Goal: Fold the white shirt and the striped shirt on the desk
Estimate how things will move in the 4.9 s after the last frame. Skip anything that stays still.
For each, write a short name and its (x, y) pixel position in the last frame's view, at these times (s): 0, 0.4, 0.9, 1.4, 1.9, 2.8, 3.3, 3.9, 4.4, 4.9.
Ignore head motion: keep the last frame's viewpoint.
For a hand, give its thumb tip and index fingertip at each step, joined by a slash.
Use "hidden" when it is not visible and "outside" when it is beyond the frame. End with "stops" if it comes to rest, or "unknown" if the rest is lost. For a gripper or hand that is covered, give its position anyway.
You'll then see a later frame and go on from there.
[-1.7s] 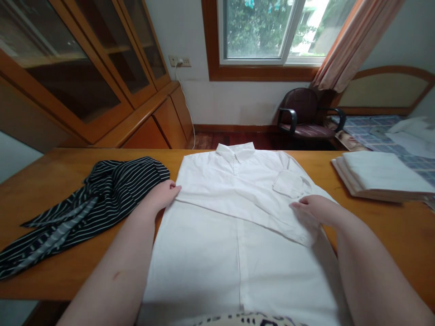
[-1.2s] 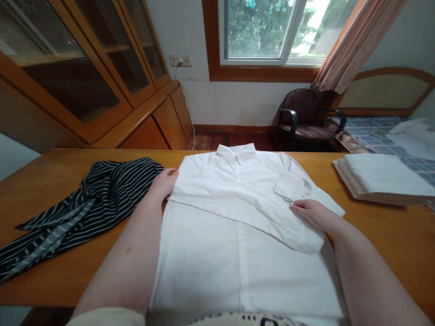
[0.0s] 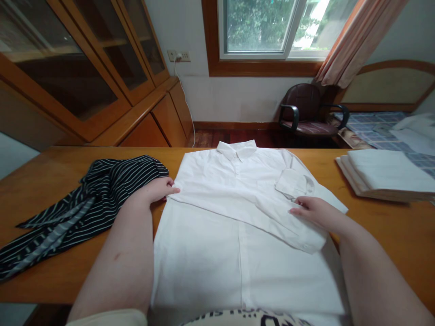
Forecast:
left hand: (179, 190)/(174, 188) (223, 209)/(225, 205) (236, 222)/(234, 223) (234, 199)/(239, 199) (229, 199)/(229, 202) (217, 187)/(218, 177) (193, 173)/(183, 164) (175, 170)/(175, 174) (208, 180)/(206, 168) (209, 181)/(205, 168)
right hand: (290, 207)/(296, 210) (279, 240)/(283, 233) (281, 241)/(283, 239) (280, 225)/(282, 225) (277, 221)/(286, 230) unknown

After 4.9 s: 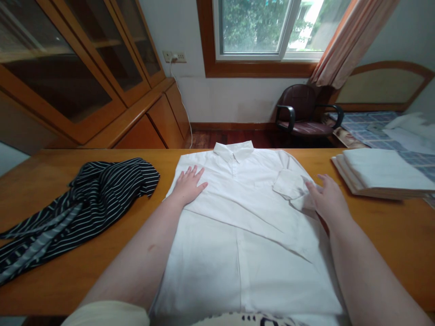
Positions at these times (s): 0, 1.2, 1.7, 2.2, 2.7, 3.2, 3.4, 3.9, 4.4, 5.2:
left hand: (207, 182)/(203, 169) (223, 200)/(222, 186) (252, 221)/(248, 214) (226, 210)/(218, 211) (204, 198)/(193, 205) (233, 210)/(235, 210) (229, 208)/(234, 207) (230, 220)/(229, 221) (228, 207)/(232, 194) (210, 201)/(210, 192)
right hand: (305, 183)/(315, 176) (281, 214)/(264, 194) (285, 216)/(261, 202) (284, 202)/(277, 182) (286, 198)/(285, 180) (277, 206)/(274, 207) (279, 199)/(275, 200) (278, 198)/(279, 185) (278, 198)/(278, 185) (299, 184)/(301, 189)

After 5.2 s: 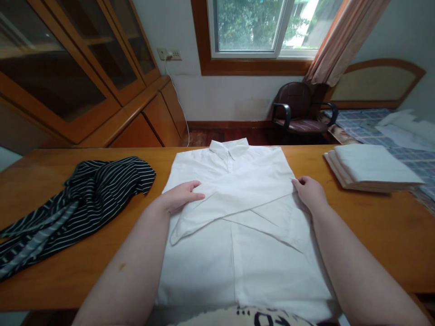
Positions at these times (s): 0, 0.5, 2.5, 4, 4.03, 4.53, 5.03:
left hand: (206, 197)/(206, 189) (194, 207)/(195, 201) (204, 191)/(197, 196) (179, 213)/(172, 204) (183, 210)/(176, 200) (236, 203)/(238, 187) (236, 203)/(239, 186)

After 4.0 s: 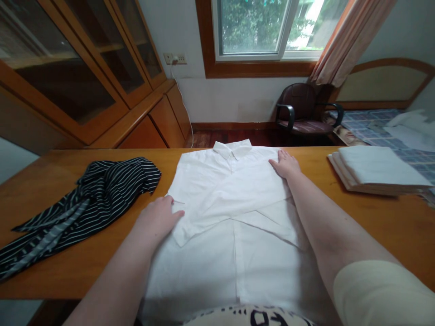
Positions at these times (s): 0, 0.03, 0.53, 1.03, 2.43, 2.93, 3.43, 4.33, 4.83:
left hand: (182, 212)/(176, 203) (187, 208)/(180, 199) (238, 203)/(241, 187) (238, 203)/(241, 186) (168, 175)/(172, 177) (177, 175)/(176, 180) (182, 176)/(180, 177) (184, 176)/(184, 174) (190, 167)/(189, 166)
right hand: (270, 159)/(279, 150) (270, 159)/(279, 150) (271, 159)/(279, 151) (248, 183)/(249, 169) (276, 174)/(280, 166) (294, 168)/(296, 166) (291, 170)/(293, 177) (288, 169)/(289, 172) (281, 158)/(286, 159)

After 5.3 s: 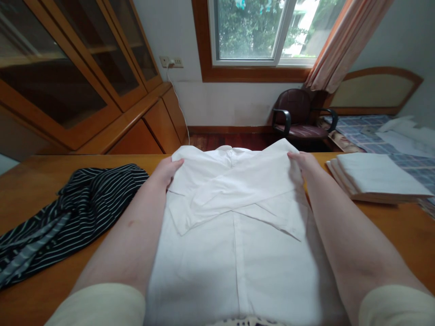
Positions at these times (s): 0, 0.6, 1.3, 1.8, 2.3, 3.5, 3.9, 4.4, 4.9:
white shirt: (237, 222) (239, 239) (240, 229) (241, 232) (241, 232) (240, 240) stops
left hand: (186, 162)/(185, 159) (177, 195)/(178, 193) (184, 197)/(183, 184) (176, 198)/(181, 192) (174, 195)/(180, 192) (180, 189)/(179, 190) (175, 190)/(178, 187) (178, 210)/(179, 204) (181, 216)/(190, 201)
right hand: (286, 155)/(288, 155) (301, 192)/(301, 192) (298, 176)/(297, 178) (303, 175)/(302, 180) (303, 175)/(303, 181) (303, 181)/(301, 182) (309, 187)/(304, 193) (308, 203)/(307, 203) (296, 204)/(287, 193)

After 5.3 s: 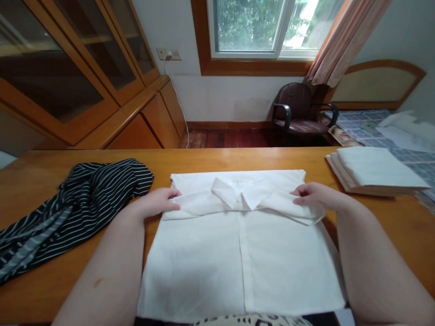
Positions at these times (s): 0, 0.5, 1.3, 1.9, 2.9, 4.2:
left hand: (179, 209)/(183, 204) (213, 192)/(208, 186) (220, 193)/(222, 192) (217, 190)/(219, 184) (224, 201)/(226, 204) (219, 190)/(216, 196)
right hand: (293, 204)/(295, 202) (250, 193)/(246, 192) (235, 198)/(244, 209) (231, 199)/(235, 202) (232, 196)/(237, 200) (251, 181)/(256, 183)

